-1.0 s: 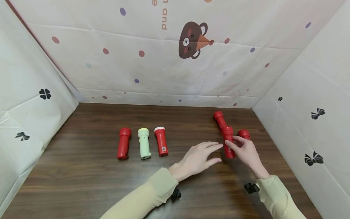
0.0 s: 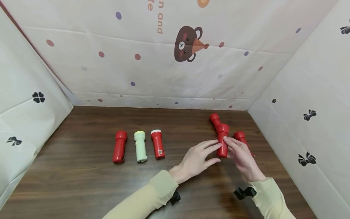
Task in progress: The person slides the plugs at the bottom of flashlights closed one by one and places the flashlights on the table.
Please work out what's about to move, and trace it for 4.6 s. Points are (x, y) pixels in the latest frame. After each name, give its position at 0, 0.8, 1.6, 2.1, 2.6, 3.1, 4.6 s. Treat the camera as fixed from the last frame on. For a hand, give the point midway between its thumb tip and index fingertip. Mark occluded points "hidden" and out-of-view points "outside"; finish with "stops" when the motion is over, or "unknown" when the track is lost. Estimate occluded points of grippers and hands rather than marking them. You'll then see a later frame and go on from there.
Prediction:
red flashlight: (223, 141) (223, 140) (222, 143) (217, 143) (208, 142) (198, 142) (179, 138)
left hand: (223, 154) (225, 156) (222, 158) (216, 159) (207, 158) (197, 158) (177, 155)
right hand: (226, 139) (227, 140) (225, 142) (220, 143) (211, 142) (202, 142) (181, 138)

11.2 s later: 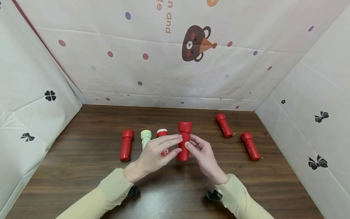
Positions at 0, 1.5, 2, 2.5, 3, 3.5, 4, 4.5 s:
left hand: (182, 147) (182, 132) (184, 129) (183, 128) (182, 128) (182, 129) (181, 131) (181, 133)

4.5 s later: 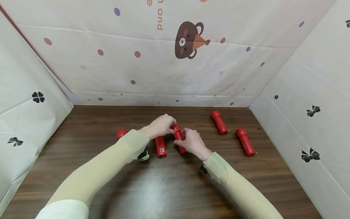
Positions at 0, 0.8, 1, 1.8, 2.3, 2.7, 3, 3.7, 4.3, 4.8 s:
left hand: (176, 131) (175, 132) (175, 132) (174, 131) (174, 131) (175, 128) (176, 126) (183, 127) (192, 131) (197, 132)
right hand: (179, 139) (178, 140) (177, 140) (177, 139) (177, 139) (178, 135) (182, 133) (203, 125) (216, 121) (219, 122)

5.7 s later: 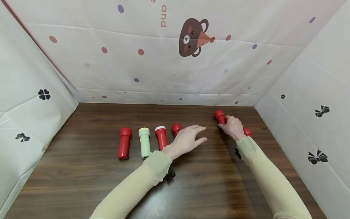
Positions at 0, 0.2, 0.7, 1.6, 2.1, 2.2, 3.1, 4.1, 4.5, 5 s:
red flashlight: (221, 119) (221, 120) (222, 120) (222, 124) (219, 125) (217, 125) (206, 129) (198, 134) (196, 136) (195, 136)
left hand: (208, 134) (210, 135) (211, 134) (219, 140) (216, 142) (215, 142) (207, 146) (198, 152) (197, 153) (195, 153)
right hand: (224, 123) (224, 121) (224, 120) (225, 123) (222, 124) (221, 125) (210, 130) (201, 137) (199, 139) (197, 139)

